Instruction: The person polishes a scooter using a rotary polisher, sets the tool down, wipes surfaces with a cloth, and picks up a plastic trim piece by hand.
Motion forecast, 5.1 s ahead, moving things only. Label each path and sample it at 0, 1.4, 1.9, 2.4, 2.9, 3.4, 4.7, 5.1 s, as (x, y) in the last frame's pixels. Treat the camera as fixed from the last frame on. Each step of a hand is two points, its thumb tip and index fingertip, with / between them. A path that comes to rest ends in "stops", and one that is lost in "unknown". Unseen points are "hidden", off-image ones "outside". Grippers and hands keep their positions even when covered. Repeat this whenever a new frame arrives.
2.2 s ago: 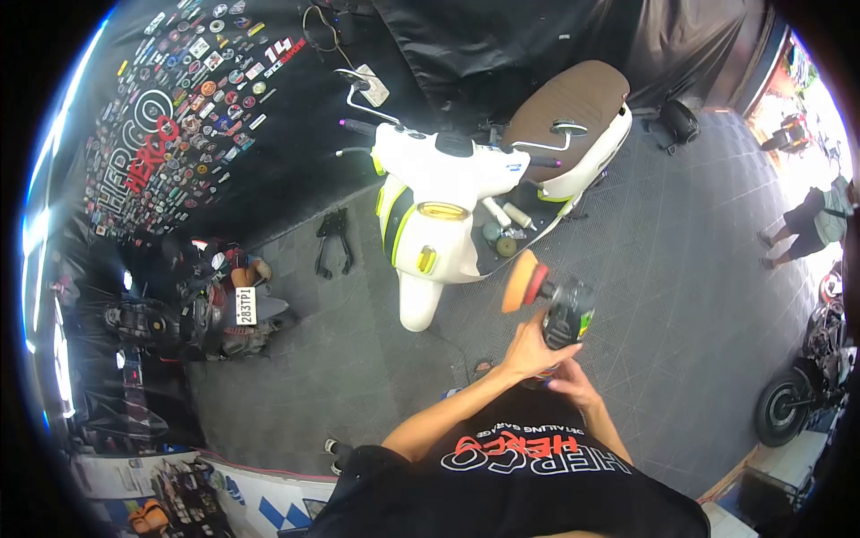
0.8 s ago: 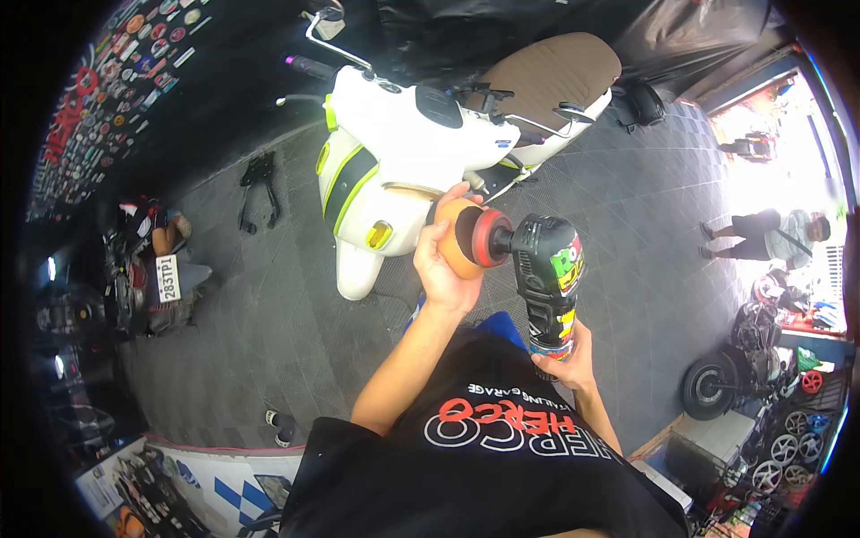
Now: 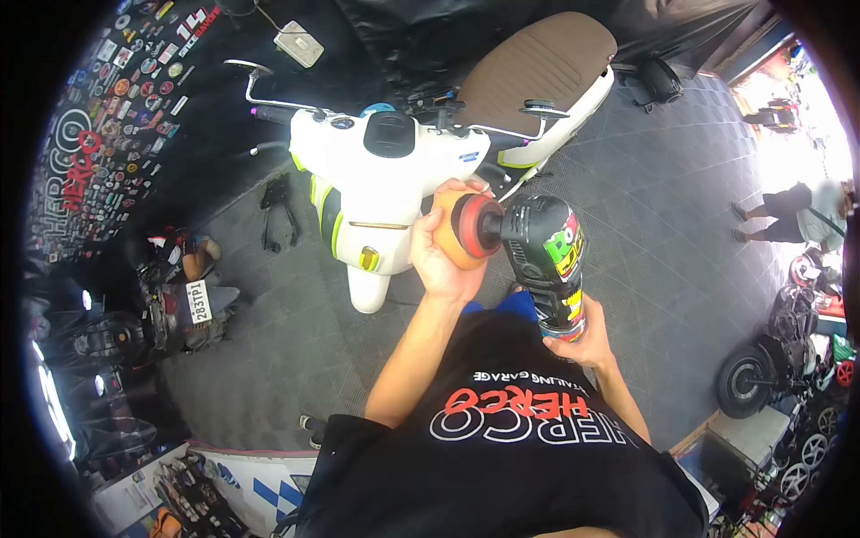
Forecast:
sticker-covered rotary polisher with orange pad: (546, 256) (529, 185) (450, 158) (402, 155) (350, 109) (340, 99) (447, 194) (483, 170)
left hand: (433, 212)/(463, 188) (531, 216)/(537, 192) (401, 178)/(454, 165) (376, 181)/(399, 154) (342, 106)/(365, 98) (337, 88)/(357, 86) (455, 227)/(469, 197) (506, 186)/(511, 183)
right hand: (548, 340)/(551, 296) (538, 277)/(542, 246) (447, 263)/(468, 227) (398, 248)/(442, 185) (341, 158)/(378, 118) (336, 131)/(365, 109) (460, 268)/(475, 228) (505, 228)/(510, 212)

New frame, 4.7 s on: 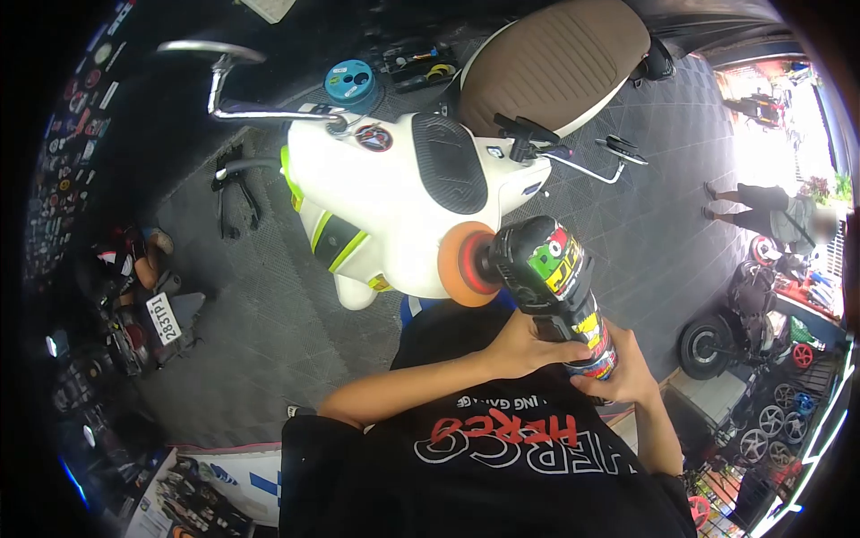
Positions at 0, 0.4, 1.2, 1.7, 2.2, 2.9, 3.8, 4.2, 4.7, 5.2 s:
sticker-covered rotary polisher with orange pad: (554, 285) (572, 234) (573, 204) (555, 252) (469, 184) (438, 133) (411, 148) (385, 166) (424, 179) (438, 109)
left hand: (587, 355)/(587, 303) (604, 270)/(601, 256) (601, 222)/(591, 207) (607, 284)/(587, 246) (517, 229)/(515, 186) (473, 146)/(480, 126) (456, 165)/(463, 152) (416, 197)/(424, 176) (455, 222)/(463, 192) (458, 106)/(472, 98)
right hand: (575, 381)/(580, 327) (598, 316)/(592, 285) (614, 276)/(608, 238) (613, 317)/(598, 268) (526, 303)/(548, 234) (477, 243)/(499, 197) (480, 264)/(487, 213) (423, 287)/(433, 225) (458, 298)/(468, 232) (485, 193)/(512, 144)

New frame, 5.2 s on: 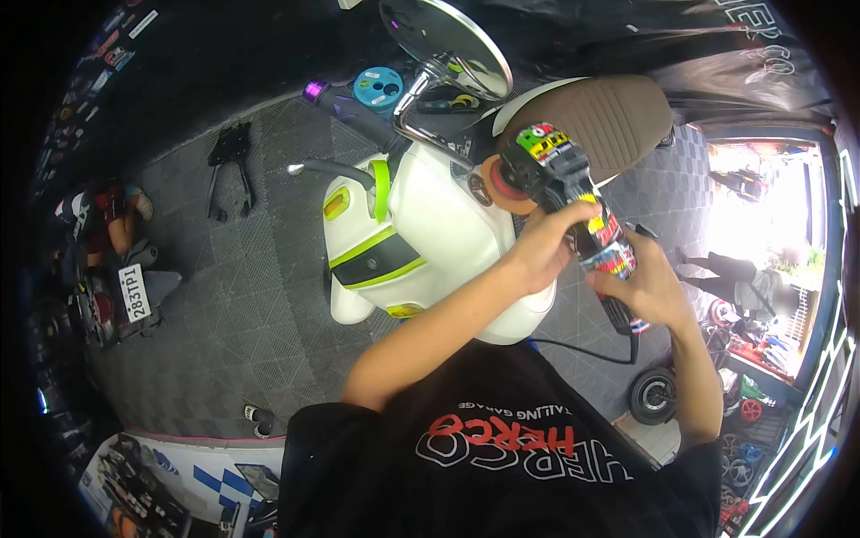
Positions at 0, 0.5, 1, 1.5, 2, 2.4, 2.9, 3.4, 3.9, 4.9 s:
sticker-covered rotary polisher with orange pad: (568, 196) (577, 252) (590, 385) (389, 517) (262, 498) (153, 445) (87, 237) outside (469, 16) (502, 122)
left hand: (593, 206)/(595, 197) (615, 280)/(613, 258) (587, 457)/(603, 408) (429, 515)/(411, 503) (292, 501)/(271, 486) (179, 458)/(162, 435) (111, 264)/(103, 210) (195, 12)/outside outside/(457, 28) (507, 80)/(469, 107)
right hand: (596, 281)/(611, 242) (610, 354)/(629, 305) (544, 460)/(570, 398) (473, 490)/(479, 461) (416, 432)/(422, 420) (318, 411)/(322, 401) (287, 282)/(297, 285) (204, 40)/(264, 17) outside (494, 53)/(478, 76)

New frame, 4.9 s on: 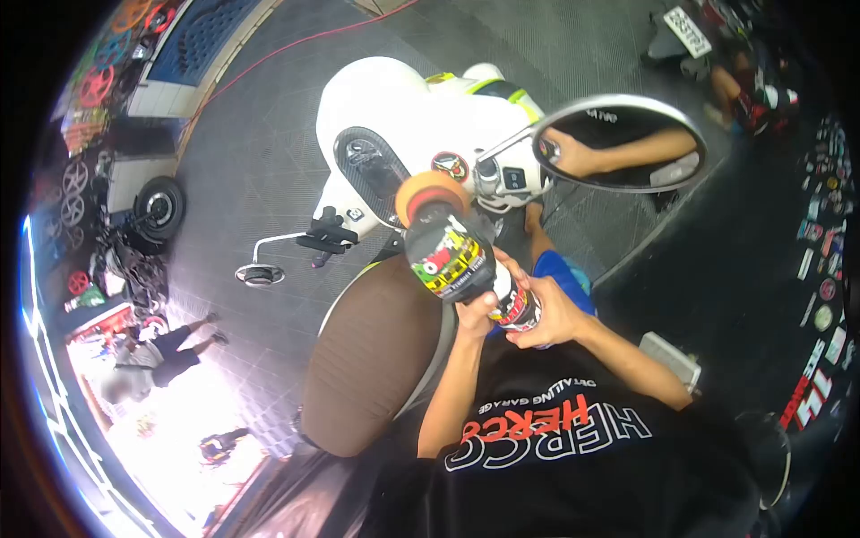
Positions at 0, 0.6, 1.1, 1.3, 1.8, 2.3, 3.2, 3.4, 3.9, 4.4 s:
sticker-covered rotary polisher with orange pad: (464, 262) (438, 224) (459, 243) (451, 222) (491, 263) (510, 243) (501, 250) (517, 239) (524, 228) (511, 255)
left hand: (491, 297)/(504, 254) (467, 269)/(485, 225) (502, 277)/(494, 250) (491, 253)/(481, 228) (523, 293)/(504, 261) (538, 267)/(513, 247) (527, 279)/(512, 261) (535, 269)/(511, 250) (538, 260)/(510, 243) (525, 279)/(489, 260)
right hand: (513, 336)/(511, 302) (464, 317)/(465, 277) (495, 326)/(481, 278) (490, 313)/(472, 272) (500, 312)/(487, 277) (513, 294)/(502, 274) (502, 311)/(497, 293) (515, 302)/(498, 275) (526, 287)/(506, 270) (510, 305)/(508, 272)

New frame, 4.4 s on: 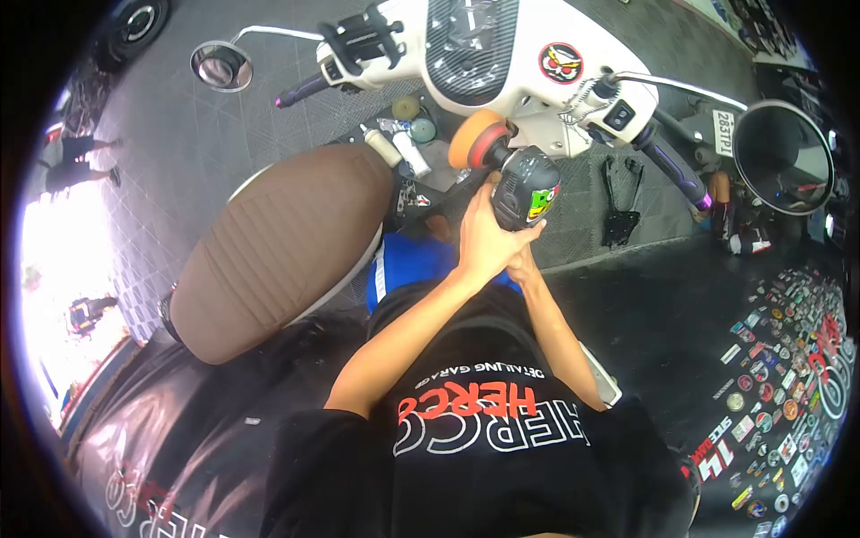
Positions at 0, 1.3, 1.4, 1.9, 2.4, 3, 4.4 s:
sticker-covered rotary polisher with orange pad: (521, 191) (511, 187) (503, 184) (466, 179) (502, 182) (521, 176) (384, 156)
left hand: (535, 221)/(504, 181) (519, 228)/(534, 175) (509, 219)/(527, 173) (450, 190)/(491, 164) (503, 208)/(528, 169) (527, 204)/(533, 170) (372, 134)/(414, 134)
right hand: (486, 245)/(496, 209) (565, 243)/(561, 195) (558, 240)/(556, 187) (511, 231)/(510, 173) (565, 227)/(543, 171) (585, 217)/(563, 162) (380, 215)/(394, 222)

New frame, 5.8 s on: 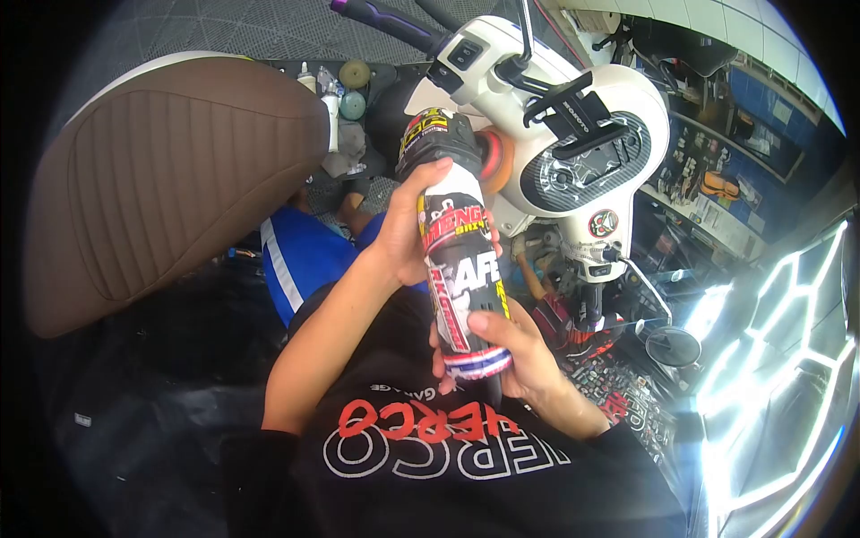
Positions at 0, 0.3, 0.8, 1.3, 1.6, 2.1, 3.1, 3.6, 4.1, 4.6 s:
sticker-covered rotary polisher with orange pad: (454, 222) (461, 213) (457, 215) (467, 192) (485, 174) (499, 208) (468, 153) (480, 218) (504, 274) (699, 327)
left hand: (440, 159)/(486, 206) (448, 173)/(502, 212) (457, 207)/(505, 216) (507, 234)/(497, 207) (521, 226)/(498, 186) (523, 259)/(506, 225) (514, 202)/(494, 174) (521, 254)/(515, 236) (507, 347)/(516, 306) (686, 396)/(693, 331)
right hand: (476, 313)/(443, 310) (502, 315)/(477, 300) (525, 344)/(489, 309) (490, 316)/(465, 269) (475, 294)/(439, 250) (476, 313)/(448, 267) (455, 285)/(423, 238) (496, 340)/(482, 296) (488, 378)/(468, 339) (613, 431)/(604, 367)

